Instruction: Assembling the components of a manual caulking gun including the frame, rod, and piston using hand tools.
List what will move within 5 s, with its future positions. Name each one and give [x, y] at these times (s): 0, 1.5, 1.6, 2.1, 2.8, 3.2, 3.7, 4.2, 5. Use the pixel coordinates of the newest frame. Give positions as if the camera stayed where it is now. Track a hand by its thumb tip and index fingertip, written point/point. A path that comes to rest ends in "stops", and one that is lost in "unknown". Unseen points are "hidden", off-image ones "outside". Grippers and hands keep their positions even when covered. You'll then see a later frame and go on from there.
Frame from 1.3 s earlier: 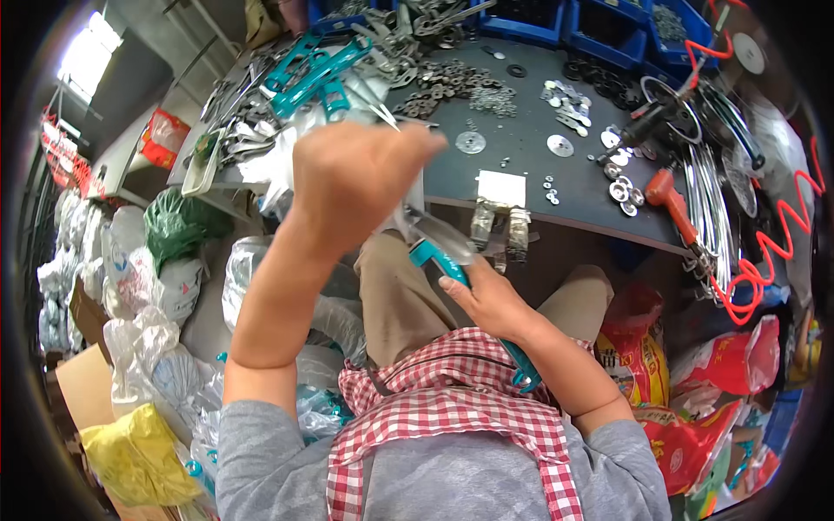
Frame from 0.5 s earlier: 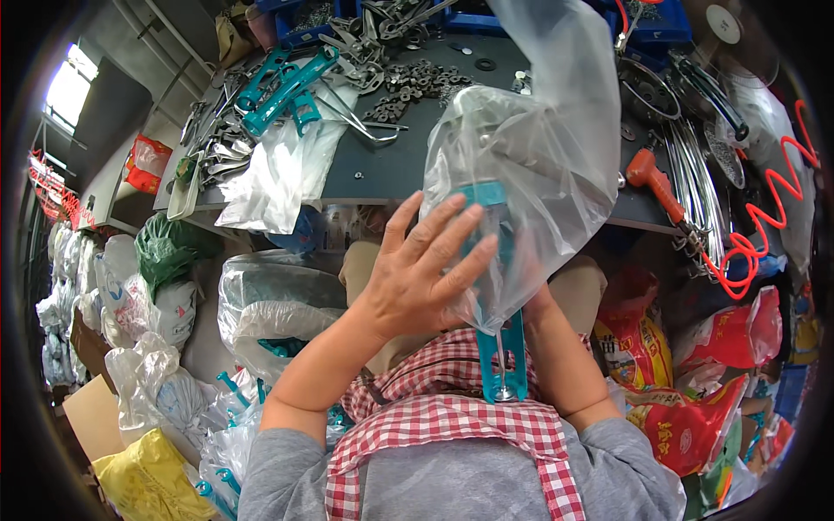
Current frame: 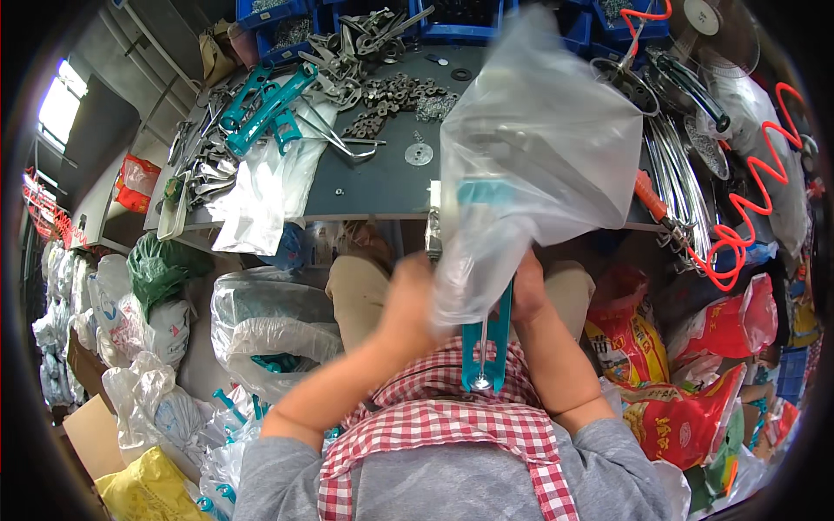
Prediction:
metal caulking gun handle assembly: hidden hidden hidden [334, 71] [286, 91] [350, 198] [305, 237] [395, 147] [341, 196]
small metal spring: hidden hidden hidden hidden hidden hidden [428, 131] [424, 175] hidden
left hand: [457, 300]/[454, 286] [177, 473]/[178, 482] [152, 423]/[148, 432] [340, 96]/[336, 77] [264, 73]/[273, 63] [350, 202]/[367, 188] [295, 248]/[295, 226] [404, 189]/[401, 161] [337, 223]/[340, 211]
right hand: [500, 238]/[477, 221] [421, 261]/[406, 234] [421, 259]/[408, 230] [423, 262]/[415, 238] [446, 190]/[457, 153] [381, 255]/[393, 230] [427, 142]/[434, 136] [428, 195]/[424, 185] [437, 66]/[448, 60]

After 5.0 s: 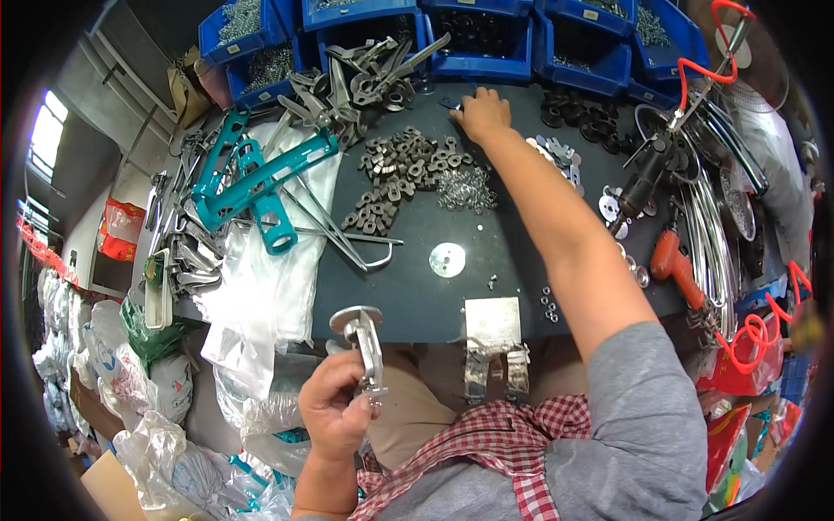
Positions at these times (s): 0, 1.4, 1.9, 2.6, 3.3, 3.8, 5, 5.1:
metal caulking gun handle assembly: [365, 352] [440, 369] [398, 381] [388, 372] [534, 429] [541, 429] [473, 389] [456, 393]
shiny metal release plate: [452, 107] [455, 384] hidden hidden hidden hidden hidden hidden
dark metal push plate: hidden hidden [398, 209] [454, 329] [565, 413] hidden hidden hidden
steel plunger rod: hidden hidden hidden hidden hidden [690, 321] [530, 408] [519, 404]
left hand: [369, 397]/[365, 366] [452, 404]/[425, 346] [390, 418]/[391, 360] [373, 417]/[375, 347] [512, 475]/[527, 421] [530, 476]/[526, 398] [471, 424]/[487, 395] [466, 427]/[464, 394]
right hand: [455, 114]/[467, 103] [472, 401]/[463, 387] [411, 218]/[401, 208] [473, 340]/[458, 321] [569, 423]/[567, 414] [685, 329]/[690, 326] [548, 427]/[531, 411] [533, 420]/[523, 395]

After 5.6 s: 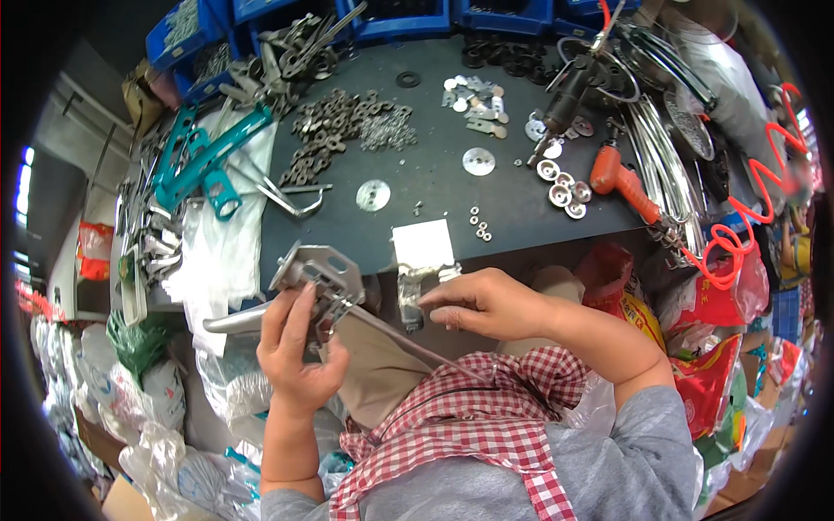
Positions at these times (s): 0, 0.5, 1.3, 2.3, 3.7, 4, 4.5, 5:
metal caulking gun handle assembly: [310, 287] [312, 223] [328, 217] [300, 263] [298, 246] [299, 245] [294, 245] [291, 263]
steel plunger rod: [414, 345] [381, 299] [384, 296] [360, 295] [349, 279] [350, 283] hidden hidden
left hand: [325, 337]/[309, 288] [310, 263]/[310, 214] [335, 250]/[325, 212] [328, 281]/[308, 257] [331, 269]/[302, 246] [329, 270]/[303, 247] [326, 268]/[300, 246] [323, 288]/[295, 264]
right hand: [440, 318]/[424, 302] [548, 219]/[530, 213] [516, 66]/[505, 64] [479, 6]/[481, 1] outside outside [573, 1]/[577, 5] outside

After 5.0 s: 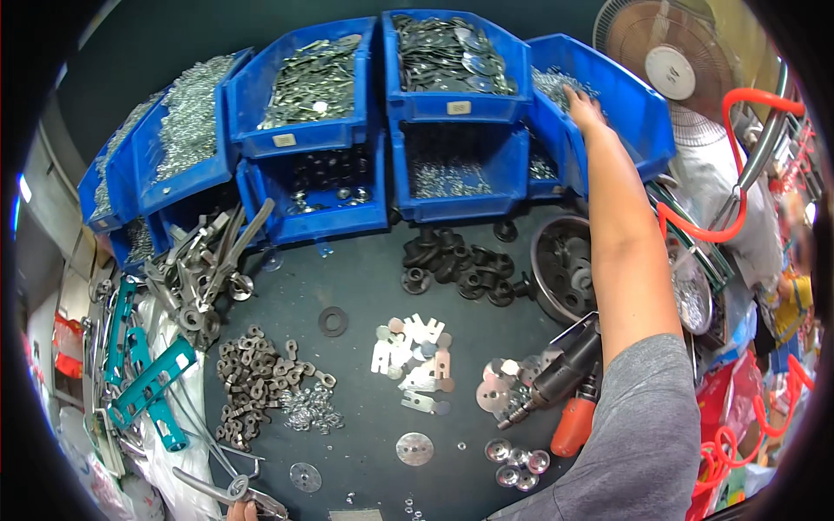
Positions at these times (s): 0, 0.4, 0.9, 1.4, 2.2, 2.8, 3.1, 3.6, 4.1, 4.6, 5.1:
metal caulking gun handle assembly: [245, 495] [245, 500] [246, 501] [244, 503] [240, 496] [238, 499] [240, 498] [246, 506] [253, 489] [261, 478] [262, 477]
blue bin of springs: [602, 104] [596, 107] [593, 102] [591, 110] [592, 114] [590, 117] [593, 114] [588, 123] [589, 137] stops
handful of coil springs: hidden hidden hidden hidden hidden hidden hidden [580, 125] [603, 104] [489, 246] [386, 359]
left hand: [278, 514]/[248, 500] [272, 520]/[247, 501] [278, 518]/[251, 506] [275, 518]/[245, 507] [278, 515]/[246, 501] [280, 519]/[245, 502] [278, 519]/[245, 502] outside/[239, 508] [274, 510]/[249, 491] [281, 497]/[258, 478] [284, 496]/[260, 478]
right hand: [550, 114]/[565, 85] [551, 104]/[565, 89] [549, 105]/[549, 95] [544, 125]/[549, 97] [556, 136]/[563, 124] [560, 148]/[573, 117] [562, 161]/[576, 122] [563, 130]/[572, 112] [609, 93]/[591, 95] [504, 228]/[472, 238] [371, 377]/[395, 322]

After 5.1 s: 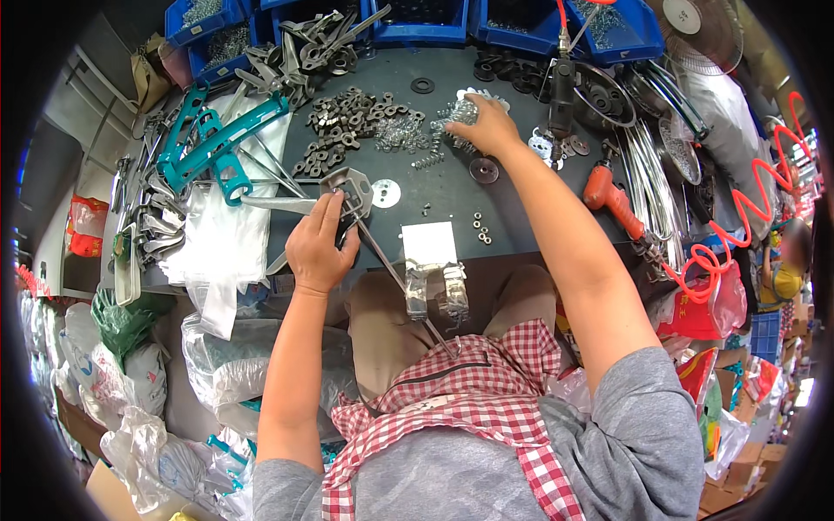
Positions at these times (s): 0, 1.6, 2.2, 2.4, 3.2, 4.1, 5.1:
metal caulking gun handle assembly: [339, 198] [489, 408] [482, 386] [486, 374] [429, 301] [440, 322] [440, 322]
steel plunger rod: [401, 284] [470, 399] [469, 371] [467, 366] hidden hidden hidden
steel coil spring: [427, 162] [446, 227] [459, 262] [473, 261] [420, 281] [438, 296] [438, 296]
flat black washer: [422, 86] [422, 86] [422, 86] [422, 86] [422, 86] [421, 90] [477, 244]
teal caulking gun frame: [224, 138] [224, 138] [224, 138] [224, 138] [224, 138] [224, 138] [176, 139]
left hand: [350, 228]/[341, 193] [425, 353]/[472, 345] [443, 353]/[479, 335] [443, 346]/[479, 331] [453, 365]/[450, 341] [419, 379]/[427, 356] [193, 192]/[195, 181]
right hand: [450, 128]/[472, 96] [499, 333]/[490, 315] [462, 342]/[458, 326] [461, 340]/[457, 324] [429, 304]/[429, 298] [415, 91]/[425, 85] [494, 245]/[483, 230]

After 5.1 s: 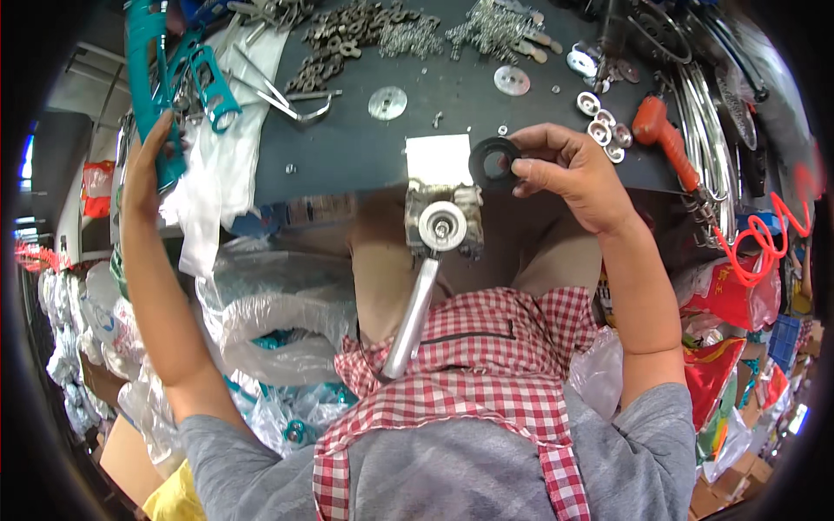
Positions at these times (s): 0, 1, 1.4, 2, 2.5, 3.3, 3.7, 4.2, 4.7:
flat black washer: [495, 163] [441, 230] hidden hidden hidden hidden hidden hidden hidden
teal caulking gun frame: [151, 85] [274, 135] [311, 139] [322, 233] [334, 187] [385, 98] [384, 96] [305, 139] [362, 97]
black plastic bushing: hidden hidden hidden outside [557, 7] [439, 220] [430, 211] [436, 223] [443, 211]
left hand: [166, 132]/[175, 120] [398, 190]/[444, 152] [421, 191]/[444, 146] [445, 264]/[420, 192] [447, 257]/[419, 180] [449, 243]/[424, 177] [448, 244]/[423, 184] [437, 251]/[414, 180] [451, 230]/[415, 185]
right hand: [516, 163]/[502, 145] [429, 263]/[443, 186] [422, 255]/[442, 194] outside [563, 13]/[559, 3] [465, 229]/[445, 216] [471, 244]/[446, 233] [491, 240]/[473, 218] [668, 140]/[679, 113]

